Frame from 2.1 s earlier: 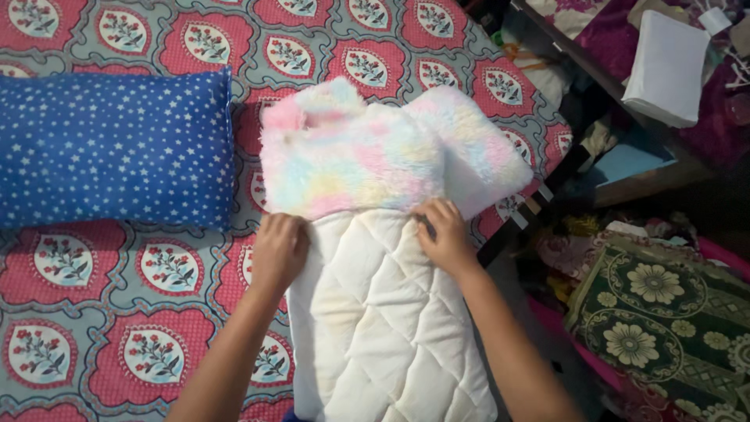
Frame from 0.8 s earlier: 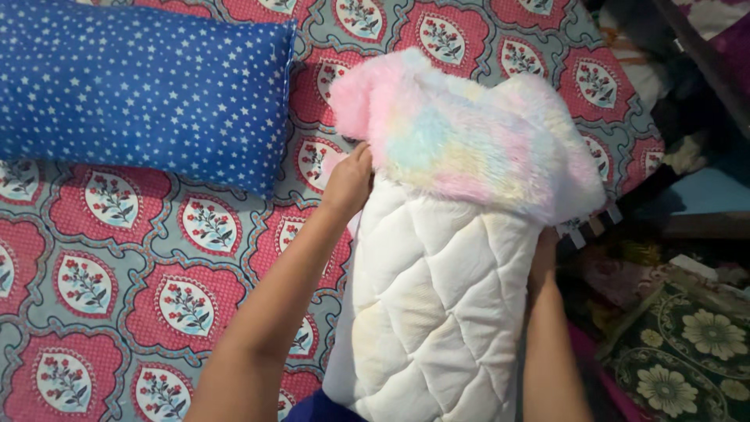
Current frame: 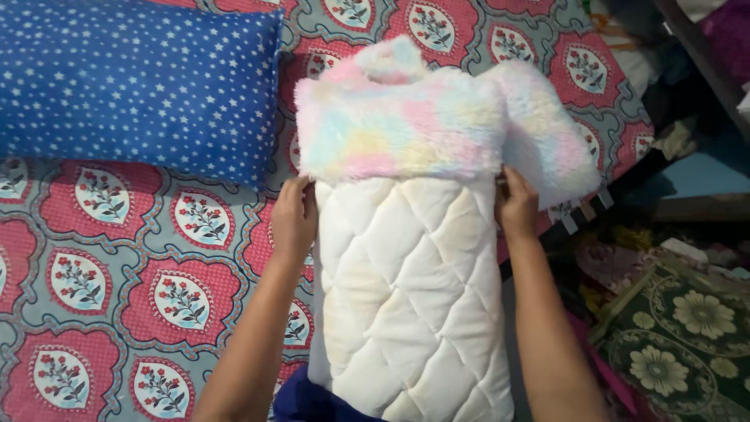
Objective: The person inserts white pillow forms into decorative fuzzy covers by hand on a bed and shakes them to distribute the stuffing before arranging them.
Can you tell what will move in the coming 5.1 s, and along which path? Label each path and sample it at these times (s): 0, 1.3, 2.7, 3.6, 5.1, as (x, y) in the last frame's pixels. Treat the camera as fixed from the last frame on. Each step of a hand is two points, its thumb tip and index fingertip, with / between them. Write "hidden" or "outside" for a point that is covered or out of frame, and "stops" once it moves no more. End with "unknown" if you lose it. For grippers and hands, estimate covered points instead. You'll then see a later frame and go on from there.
white quilted pillow form: (408, 270) (401, 284) (376, 305) (269, 331) (405, 297)
fuzzy pink and pastel pillow cover: (398, 121) (392, 137) (353, 167) (224, 153) (416, 122)
left hand: (311, 191)/(309, 180) (325, 213)/(318, 206) (401, 244)/(402, 238) (222, 264)/(179, 256) (324, 222)/(341, 209)
right hand: (497, 183)/(503, 166) (480, 197)/(482, 192) (418, 207)/(415, 199) (237, 265)/(233, 227) (478, 318)/(494, 313)

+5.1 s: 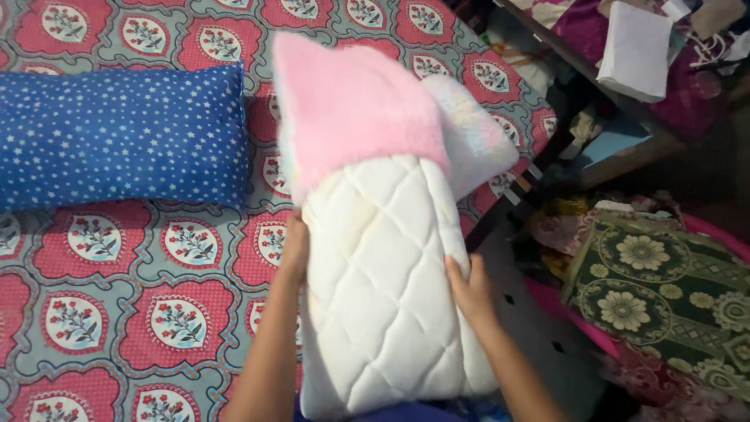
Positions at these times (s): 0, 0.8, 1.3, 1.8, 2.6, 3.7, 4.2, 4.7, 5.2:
white quilted pillow form: (384, 264) (374, 261) (373, 253) (377, 266) (373, 275) (384, 266) (386, 268) (399, 250) (402, 244)
fuzzy pink and pastel pillow cover: (357, 111) (348, 119) (361, 118) (364, 121) (362, 142) (376, 147) (376, 139) (383, 133) (376, 137)
left hand: (300, 214)/(313, 205) (316, 184)/(315, 180) (326, 179)/(328, 170) (398, 175)/(395, 172) (385, 219)/(386, 215) (317, 213)/(315, 199) (319, 208)/(319, 197) (325, 187)/(322, 182) (335, 233)/(330, 227)
right hand: (449, 261)/(464, 259) (395, 177)/(395, 167) (365, 195)/(368, 170) (404, 165)/(409, 157) (435, 225)/(439, 222) (418, 219)/(441, 195) (400, 220)/(396, 207) (338, 265)/(343, 224) (359, 264)/(361, 219)

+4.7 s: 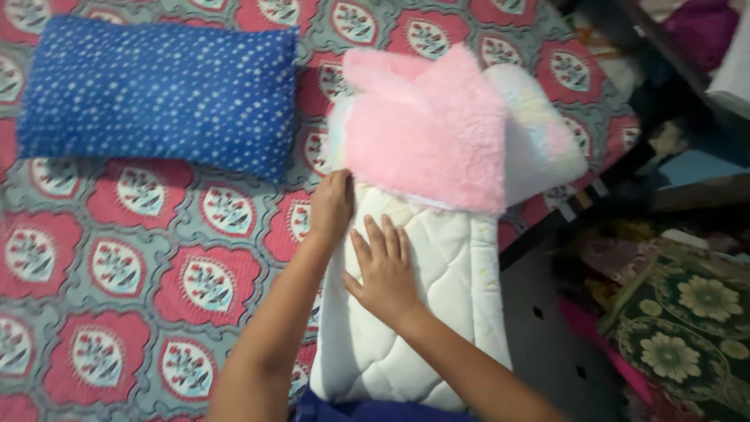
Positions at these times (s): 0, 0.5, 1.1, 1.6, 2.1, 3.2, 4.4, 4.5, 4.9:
white quilted pillow form: (416, 264) (420, 257) (409, 257) (408, 271) (398, 283) (424, 252) (444, 240) (449, 240) (442, 252)
fuzzy pink and pastel pillow cover: (422, 131) (413, 136) (404, 137) (408, 143) (397, 161) (383, 129) (377, 135) (379, 139) (380, 151)
left hand: (350, 180)/(347, 175) (352, 231)/(348, 224) (352, 212)/(356, 193) (339, 214)/(339, 203) (308, 229)/(308, 219) (409, 264)/(412, 258) (366, 224)/(361, 215) (367, 248)/(364, 242) (352, 259)/(345, 250)
right hand: (348, 270)/(361, 229) (371, 269)/(381, 224) (477, 229)/(481, 219) (466, 241)/(456, 247) (461, 261)/(458, 254) (345, 225)/(354, 208) (373, 271)/(374, 229) (379, 264)/(379, 228) (393, 262)/(394, 234)

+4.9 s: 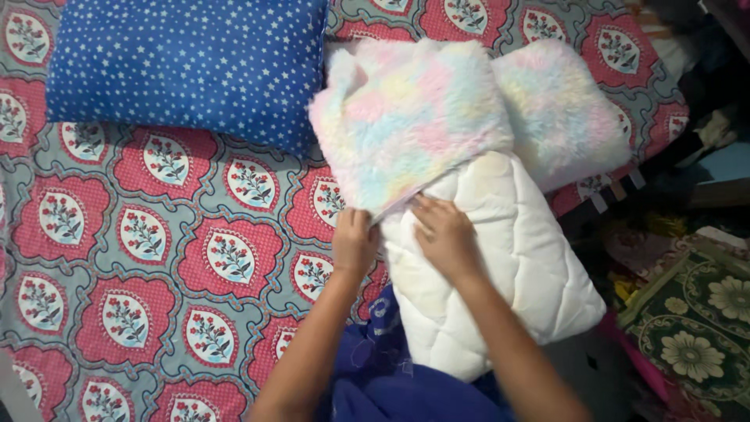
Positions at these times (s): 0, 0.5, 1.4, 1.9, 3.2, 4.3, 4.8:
white quilted pillow form: (466, 229) (452, 231) (504, 245) (517, 233) (419, 219) (395, 224) (434, 220)
fuzzy pink and pastel pillow cover: (410, 120) (409, 125) (559, 88) (568, 83) (421, 110) (388, 113) (457, 103)
left hand: (373, 230)/(367, 220) (357, 230)/(349, 221) (491, 144)/(506, 128) (538, 143)/(532, 134) (352, 215)/(339, 213) (449, 239)/(426, 190) (499, 273)/(485, 209)
right hand: (416, 235)/(418, 207) (534, 217)/(519, 214) (471, 221)/(492, 224) (471, 213)/(488, 213) (420, 216)/(416, 203) (455, 164)/(451, 153) (518, 195)/(516, 188)

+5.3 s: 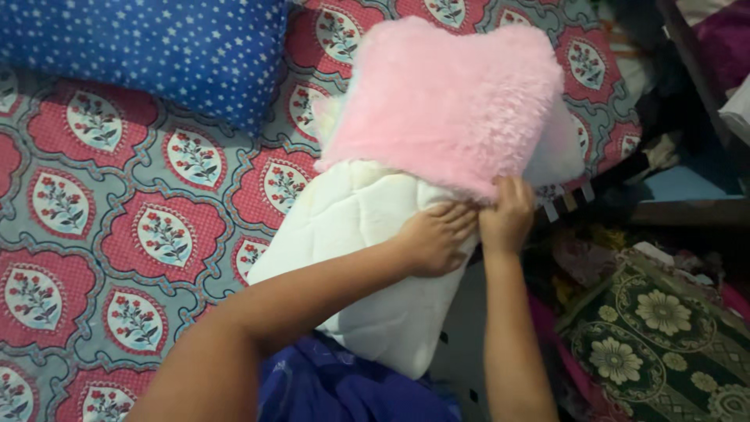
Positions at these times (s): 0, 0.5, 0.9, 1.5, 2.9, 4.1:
white quilted pillow form: (393, 211) (397, 216) (404, 215) (406, 214) (415, 225) (490, 193)
fuzzy pink and pastel pillow cover: (448, 105) (454, 118) (454, 115) (460, 122) (461, 130) (517, 86)
left hand: (463, 260)/(474, 217) (467, 251)/(470, 239) (392, 214)/(405, 202) (373, 92)/(374, 103) (387, 174)/(387, 170) (422, 170)/(414, 148)
right hand: (496, 199)/(497, 184) (454, 228)/(451, 227) (467, 238)/(472, 218) (460, 244)/(460, 244) (384, 259)/(401, 233) (538, 251)/(565, 190)

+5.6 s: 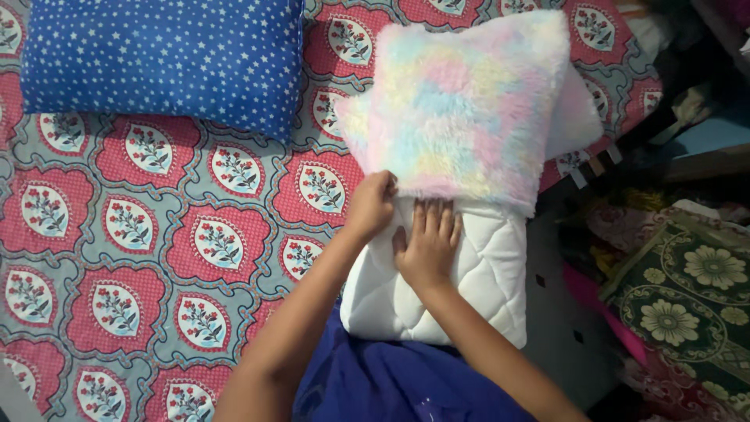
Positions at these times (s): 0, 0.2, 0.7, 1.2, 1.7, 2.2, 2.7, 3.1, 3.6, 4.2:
white quilted pillow form: (448, 217) (445, 224) (438, 219) (434, 218) (423, 237) (429, 275) (437, 236) (494, 200) (456, 224) (441, 225)
fuzzy pink and pastel pillow cover: (463, 111) (460, 116) (455, 114) (444, 121) (446, 129) (437, 160) (438, 129) (515, 61) (468, 125) (445, 125)
left hand: (389, 191)/(392, 185) (395, 216)/(390, 211) (402, 204)/(406, 187) (365, 211)/(364, 205) (368, 226)/(364, 223) (372, 271)/(367, 261) (361, 219)/(348, 203) (445, 210)/(465, 195) (402, 214)/(394, 195) (378, 216)/(383, 210)
right hand: (399, 229)/(422, 200) (401, 227)/(418, 210) (401, 210)/(402, 197) (491, 197)/(511, 172) (485, 236)/(496, 225) (499, 278)/(505, 250) (512, 229)/(513, 193) (467, 226)/(477, 179) (417, 273)/(420, 244) (395, 263)/(423, 225)

